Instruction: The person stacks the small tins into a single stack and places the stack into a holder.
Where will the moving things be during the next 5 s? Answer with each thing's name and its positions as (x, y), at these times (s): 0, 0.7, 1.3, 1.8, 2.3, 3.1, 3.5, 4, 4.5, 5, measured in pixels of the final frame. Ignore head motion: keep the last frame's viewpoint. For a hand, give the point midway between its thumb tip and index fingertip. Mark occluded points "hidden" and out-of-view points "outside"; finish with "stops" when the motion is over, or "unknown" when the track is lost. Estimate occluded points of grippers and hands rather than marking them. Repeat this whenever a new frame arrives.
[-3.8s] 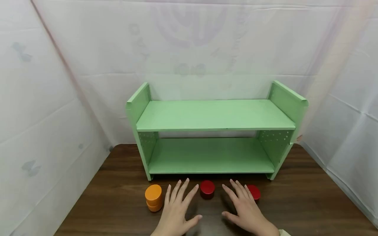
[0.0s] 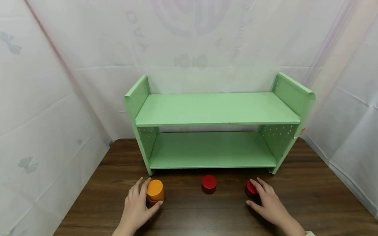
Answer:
stacked pair of orange tins: (155, 191) (155, 191) (156, 191) (154, 192) (154, 192) (156, 193) (156, 193) (159, 193) (161, 192) (166, 193)
left hand: (151, 191) (150, 193) (150, 196) (150, 197) (150, 197) (151, 197) (150, 198) (152, 197) (154, 197) (160, 198)

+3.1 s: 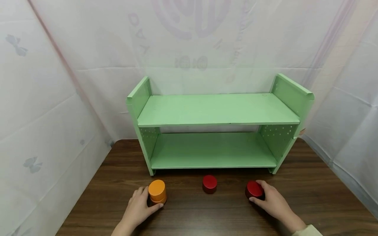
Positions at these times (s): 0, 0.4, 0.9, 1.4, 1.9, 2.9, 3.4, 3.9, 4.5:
stacked pair of orange tins: (158, 192) (157, 192) (160, 192) (162, 192) (167, 192) (175, 194) (179, 194) stops
red round tin: (254, 190) (252, 190) (250, 190) (250, 189) (248, 190) (240, 192) (235, 191) (228, 192) (221, 192)
left hand: (152, 197) (151, 198) (154, 197) (156, 197) (161, 197) (169, 199) (172, 199) stops
right hand: (248, 191) (248, 191) (246, 191) (245, 190) (243, 190) (235, 192) (229, 191) (222, 192) (215, 193)

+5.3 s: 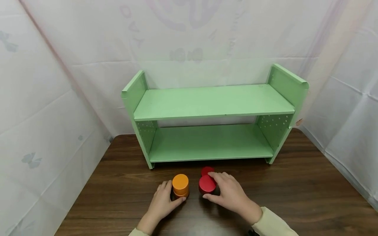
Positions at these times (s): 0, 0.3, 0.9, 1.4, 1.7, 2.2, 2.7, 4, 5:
stacked pair of orange tins: (181, 186) (182, 186) (182, 186) (181, 186) (182, 189) (185, 191) (186, 193) (186, 189) (186, 189)
red round tin: (207, 185) (205, 185) (198, 182) (192, 179) (189, 179) (186, 180) (186, 180) (185, 177) (186, 176)
left hand: (175, 191) (177, 191) (177, 191) (179, 192) (181, 192) stops
right hand: (202, 186) (200, 186) (192, 182) (186, 179) (183, 180) (180, 180) (180, 180) (180, 177) (180, 176)

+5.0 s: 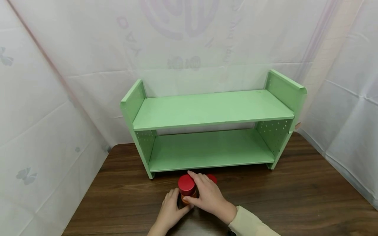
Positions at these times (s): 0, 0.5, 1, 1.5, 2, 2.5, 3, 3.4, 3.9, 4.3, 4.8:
right hand: (181, 185) (186, 186) (190, 186) (193, 186) (197, 189) (204, 186) (206, 183) (207, 182) (207, 182) (206, 185) (205, 186)

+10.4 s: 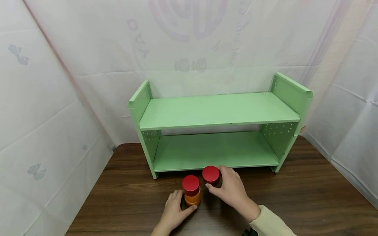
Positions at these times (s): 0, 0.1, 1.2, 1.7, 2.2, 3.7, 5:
red round tin: (211, 176) (210, 175) (196, 175) (191, 176) (191, 179) (192, 176) (193, 176)
right hand: (207, 178) (206, 178) (191, 177) (186, 179) (186, 181) (188, 179) (189, 183)

